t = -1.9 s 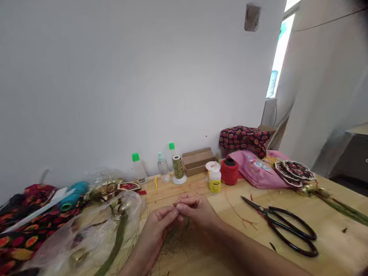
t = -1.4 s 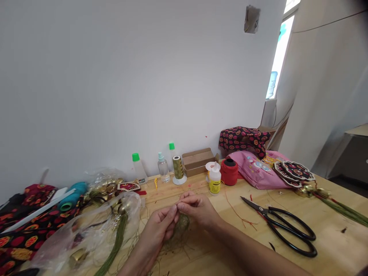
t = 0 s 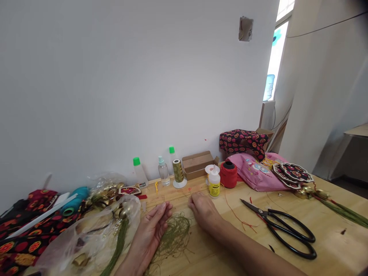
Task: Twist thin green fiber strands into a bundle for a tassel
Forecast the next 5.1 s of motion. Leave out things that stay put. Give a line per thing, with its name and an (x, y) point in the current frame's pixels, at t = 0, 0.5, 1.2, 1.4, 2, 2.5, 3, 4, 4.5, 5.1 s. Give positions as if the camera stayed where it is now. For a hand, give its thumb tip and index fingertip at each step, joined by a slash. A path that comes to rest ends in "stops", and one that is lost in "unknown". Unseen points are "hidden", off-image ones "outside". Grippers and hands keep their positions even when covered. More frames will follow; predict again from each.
left hand: (166, 208)/(167, 203) (173, 207)/(176, 206) (162, 205)/(162, 202) (164, 205)/(164, 202) (171, 207)/(173, 205) (178, 214)/(181, 216) (164, 206)/(165, 205) (178, 215)/(181, 219) (172, 211)/(174, 211) (176, 210)/(180, 212)
right hand: (192, 204)/(189, 207) (179, 204)/(181, 201) (193, 219)/(190, 222) (191, 213)/(188, 216) (195, 217)/(193, 222) (184, 207)/(185, 207) (198, 183)/(198, 183) (186, 196)/(185, 195) (181, 205)/(181, 205) (180, 206)/(178, 206)

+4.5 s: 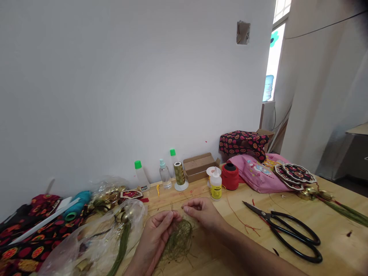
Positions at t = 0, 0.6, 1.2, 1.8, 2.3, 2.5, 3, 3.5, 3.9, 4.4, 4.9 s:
left hand: (174, 214)/(176, 214) (178, 213)/(183, 215) (182, 215)/(186, 218) (179, 213)/(184, 218) (182, 218)/(188, 220) (173, 210)/(177, 209) (179, 214)/(183, 209) (177, 213)/(181, 208) (181, 215)/(185, 213) (180, 215)/(185, 220) (180, 216)/(184, 219)
right hand: (183, 208)/(183, 208) (182, 209)/(181, 209) (185, 203)/(185, 207) (184, 205)/(181, 214) (185, 204)/(188, 212) (184, 204)/(186, 208) (178, 222)/(178, 225) (179, 218)/(179, 217) (180, 213)/(181, 214) (181, 210)/(183, 211) (179, 215)/(179, 210)

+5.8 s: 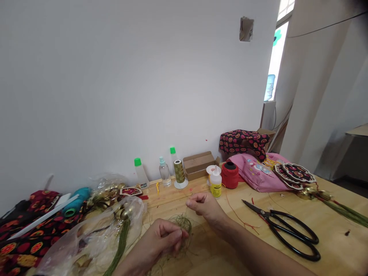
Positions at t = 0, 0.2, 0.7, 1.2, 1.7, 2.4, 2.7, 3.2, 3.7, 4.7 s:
bunch of thin green fiber strands: (182, 228) (174, 237) (179, 240) (171, 240) (171, 242) (177, 237) (180, 241) (181, 244) (180, 241) (180, 236)
left hand: (182, 230)/(184, 248) (174, 217)/(180, 215) (182, 215)/(185, 225) (155, 207)/(158, 202) (155, 207)/(157, 204) (177, 209)/(181, 206) (178, 209)/(184, 205) (180, 209)/(185, 205) (187, 214)/(194, 220) (178, 207)/(184, 198)
right hand: (184, 202)/(188, 208) (184, 204)/(188, 208) (180, 211)/(183, 214) (198, 217)/(194, 218) (206, 239)/(205, 243) (180, 208)/(184, 215) (180, 209)/(182, 214) (180, 212)/(179, 215) (182, 212)/(179, 216) (184, 216)/(186, 222)

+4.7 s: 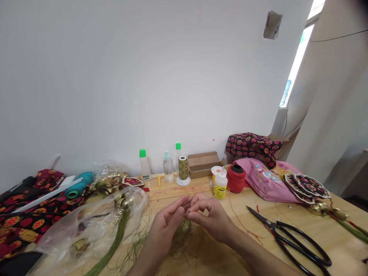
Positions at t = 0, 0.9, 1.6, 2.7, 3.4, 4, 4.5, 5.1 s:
bunch of thin green fiber strands: (181, 234) (176, 241) (172, 234) (175, 233) (178, 236) (180, 243) (180, 238) (179, 247)
left hand: (181, 204)/(187, 195) (180, 211)/(183, 220) (154, 198)/(154, 198) (163, 202)/(164, 204) (178, 207)/(183, 211) (188, 224)/(189, 230) (180, 205)/(185, 204) (187, 207)/(188, 214)
right hand: (188, 214)/(189, 221) (190, 204)/(186, 204) (203, 208)/(201, 213) (206, 208)/(200, 212) (190, 201)/(194, 200) (225, 176)/(227, 172) (191, 204)/(195, 197) (186, 209)/(188, 202)

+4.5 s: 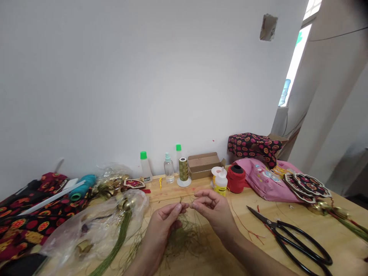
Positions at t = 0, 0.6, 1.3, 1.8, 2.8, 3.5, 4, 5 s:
bunch of thin green fiber strands: (182, 238) (181, 247) (183, 241) (184, 241) (184, 244) (187, 242) (174, 239) (180, 237)
left hand: (181, 206)/(186, 205) (188, 207)/(189, 215) (188, 210)/(189, 220) (186, 209)/(189, 215) (190, 213)/(191, 229) (193, 213)/(185, 234) (144, 196)/(146, 191) (164, 203)/(167, 197)
right hand: (192, 205)/(196, 197) (187, 209)/(188, 203) (190, 206)/(194, 197) (193, 200)/(192, 198) (190, 206)/(188, 220) (190, 209)/(193, 217) (204, 211)/(201, 214) (212, 235)/(216, 234)

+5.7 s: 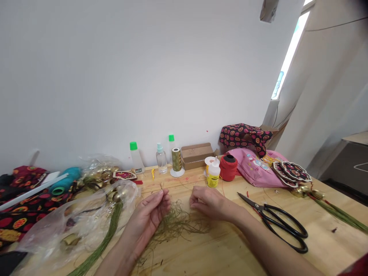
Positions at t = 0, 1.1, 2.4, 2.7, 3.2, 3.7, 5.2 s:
bunch of thin green fiber strands: (172, 225) (175, 230) (169, 229) (162, 227) (171, 226) (174, 226) (174, 232)
left hand: (164, 196)/(167, 192) (181, 200)/(187, 200) (155, 191)/(156, 190) (113, 186)/(108, 185) (168, 198)/(171, 203) (177, 200)/(181, 204) (178, 198)/(185, 195)
right hand: (193, 206)/(192, 208) (188, 199)/(189, 203) (173, 220)/(174, 235) (191, 203)/(185, 203) (206, 202)/(205, 208) (197, 190)/(197, 194) (178, 207)/(184, 198)

